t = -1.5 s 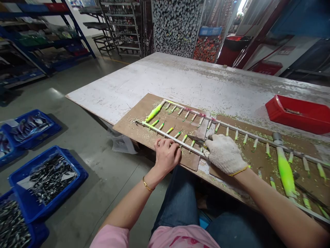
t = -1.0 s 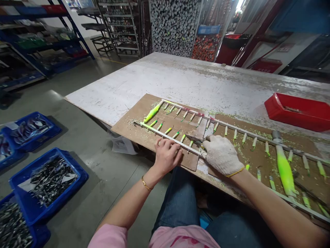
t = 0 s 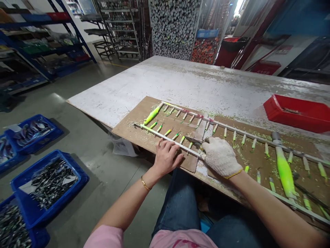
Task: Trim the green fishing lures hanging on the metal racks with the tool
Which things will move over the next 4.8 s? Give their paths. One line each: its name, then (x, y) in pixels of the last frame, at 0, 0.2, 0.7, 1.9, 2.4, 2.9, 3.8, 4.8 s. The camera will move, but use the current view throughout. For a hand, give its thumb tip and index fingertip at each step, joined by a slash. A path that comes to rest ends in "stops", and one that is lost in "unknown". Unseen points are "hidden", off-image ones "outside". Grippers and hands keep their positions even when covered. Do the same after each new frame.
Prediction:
metal pliers with yellow-green handles: (198, 143) (198, 143) (205, 141) (201, 144) (186, 144) (185, 143) (191, 137) (188, 138)
left hand: (182, 155)/(181, 150) (184, 156)/(181, 152) (167, 132)/(165, 133) (172, 133)/(168, 132) (172, 134)/(168, 134) (172, 134)/(169, 135) (175, 135)/(173, 137) (172, 133)/(171, 134)
right hand: (201, 150)/(206, 149) (201, 150)/(206, 150) (207, 146)/(212, 150) (208, 149)/(208, 155) (189, 147)/(190, 149) (187, 148)/(192, 152) (193, 144)/(200, 146) (190, 146)/(196, 150)

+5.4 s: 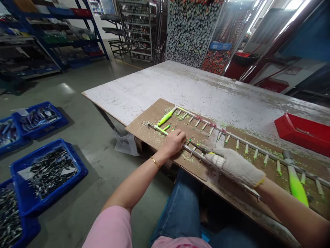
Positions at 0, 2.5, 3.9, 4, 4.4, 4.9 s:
metal pliers with yellow-green handles: (202, 149) (233, 145) (213, 151) (214, 148) (217, 143) (210, 150)
left hand: (185, 137)/(184, 140) (187, 140)/(186, 142) (189, 143)/(189, 145) stops
right hand: (204, 152)/(210, 160) (240, 152)/(229, 158) (209, 155)/(214, 161) (211, 154)/(215, 159) (214, 146)/(218, 152) (213, 156)/(212, 160)

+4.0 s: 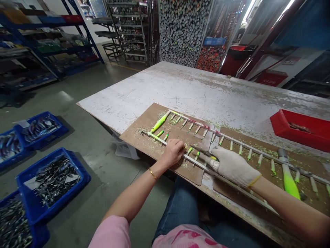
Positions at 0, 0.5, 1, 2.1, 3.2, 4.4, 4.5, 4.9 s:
metal pliers with yellow-green handles: (206, 153) (209, 148) (202, 156) (206, 149) (205, 156) (219, 154) (219, 157) (216, 156)
left hand: (183, 149)/(183, 150) (183, 148)/(182, 150) (184, 148)/(183, 150) (185, 147)/(184, 149) (184, 147)/(184, 151) (183, 145)/(182, 144) (178, 142)/(176, 141) (176, 139)/(171, 139)
right hand: (203, 160)/(208, 164) (206, 152)/(211, 156) (204, 163)/(204, 166) (210, 155)/(215, 158) (206, 161)/(212, 167) (219, 159)/(227, 165) (219, 161)/(226, 167) (216, 161)/(220, 166)

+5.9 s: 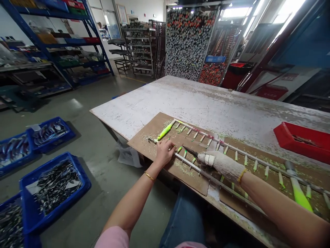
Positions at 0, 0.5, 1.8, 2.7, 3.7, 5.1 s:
metal pliers with yellow-green handles: (196, 154) (190, 152) (203, 147) (192, 154) (197, 149) (195, 157)
right hand: (196, 158)/(205, 165) (190, 156)/(200, 163) (200, 150)/(207, 156) (193, 157)/(204, 164) (197, 155)/(204, 162) (193, 157)/(201, 163)

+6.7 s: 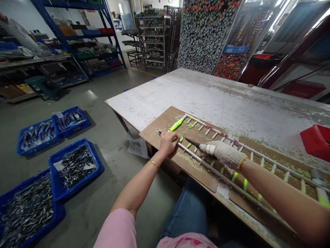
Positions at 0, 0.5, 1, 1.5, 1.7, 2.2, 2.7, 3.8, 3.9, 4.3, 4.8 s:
metal pliers with yellow-green handles: (197, 145) (194, 145) (195, 145) (197, 147) (197, 142) (193, 144) (195, 137) (192, 145) (195, 146) (198, 141) (202, 145)
right hand: (198, 147)/(208, 154) (195, 147)/(205, 154) (198, 147)/(205, 153) (197, 149)/(202, 153) (197, 147)/(203, 150) (196, 146)/(201, 148) (193, 141)/(201, 148) (192, 147)/(198, 152) (194, 147)/(200, 153) (196, 145)/(201, 150) (204, 148)/(209, 154)

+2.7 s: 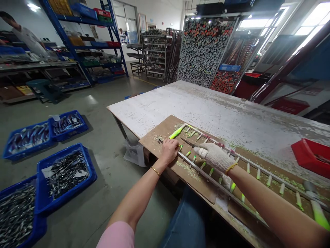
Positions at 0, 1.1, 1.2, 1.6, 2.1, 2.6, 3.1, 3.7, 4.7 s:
metal pliers with yellow-green handles: (194, 145) (192, 153) (194, 155) (197, 150) (202, 154) (195, 152) (194, 151) (196, 152) (192, 166)
right hand: (193, 150)/(201, 157) (192, 155)/(197, 161) (193, 155)/(199, 162) (195, 154)/(200, 159) (203, 157)/(209, 164) (195, 156)/(198, 161) (194, 155)/(199, 162) (196, 156)/(201, 161) (190, 162)/(196, 168)

